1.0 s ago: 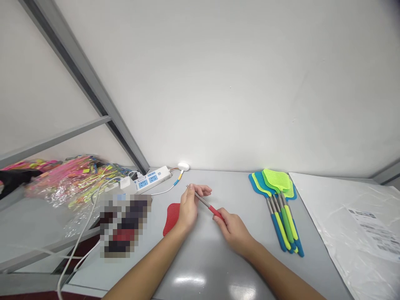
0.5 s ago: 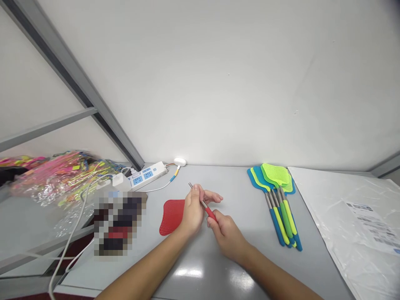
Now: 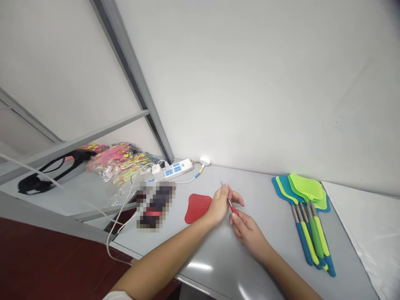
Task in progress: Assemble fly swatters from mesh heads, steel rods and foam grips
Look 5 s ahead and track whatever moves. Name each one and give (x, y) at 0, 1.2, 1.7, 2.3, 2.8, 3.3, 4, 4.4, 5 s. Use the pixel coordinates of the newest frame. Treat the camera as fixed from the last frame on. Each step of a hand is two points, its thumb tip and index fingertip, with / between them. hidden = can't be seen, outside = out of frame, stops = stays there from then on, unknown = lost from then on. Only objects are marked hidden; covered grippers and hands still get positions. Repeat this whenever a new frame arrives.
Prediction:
red mesh swatter head: (198, 208) (213, 206) (205, 206) (207, 207) (207, 209) (206, 210) (214, 188) (214, 197) (223, 178)
steel rod with red foam grip: (233, 208) (250, 213) (246, 210) (247, 210) (247, 210) (248, 212) (255, 203) (251, 209) (258, 202)
left hand: (227, 182)/(230, 197) (224, 200)/(220, 194) (215, 187)/(213, 192) (216, 188)/(213, 194) (216, 190)/(214, 195) (216, 191)/(214, 195) (209, 181)/(209, 175) (218, 190)/(221, 191) (194, 175)/(213, 175)
right hand: (233, 213)/(232, 224) (246, 213)/(242, 210) (245, 210)/(238, 204) (247, 211)/(239, 205) (248, 210)/(240, 207) (250, 212)/(241, 210) (252, 206)/(246, 202) (250, 210)/(246, 211) (254, 201)/(250, 200)

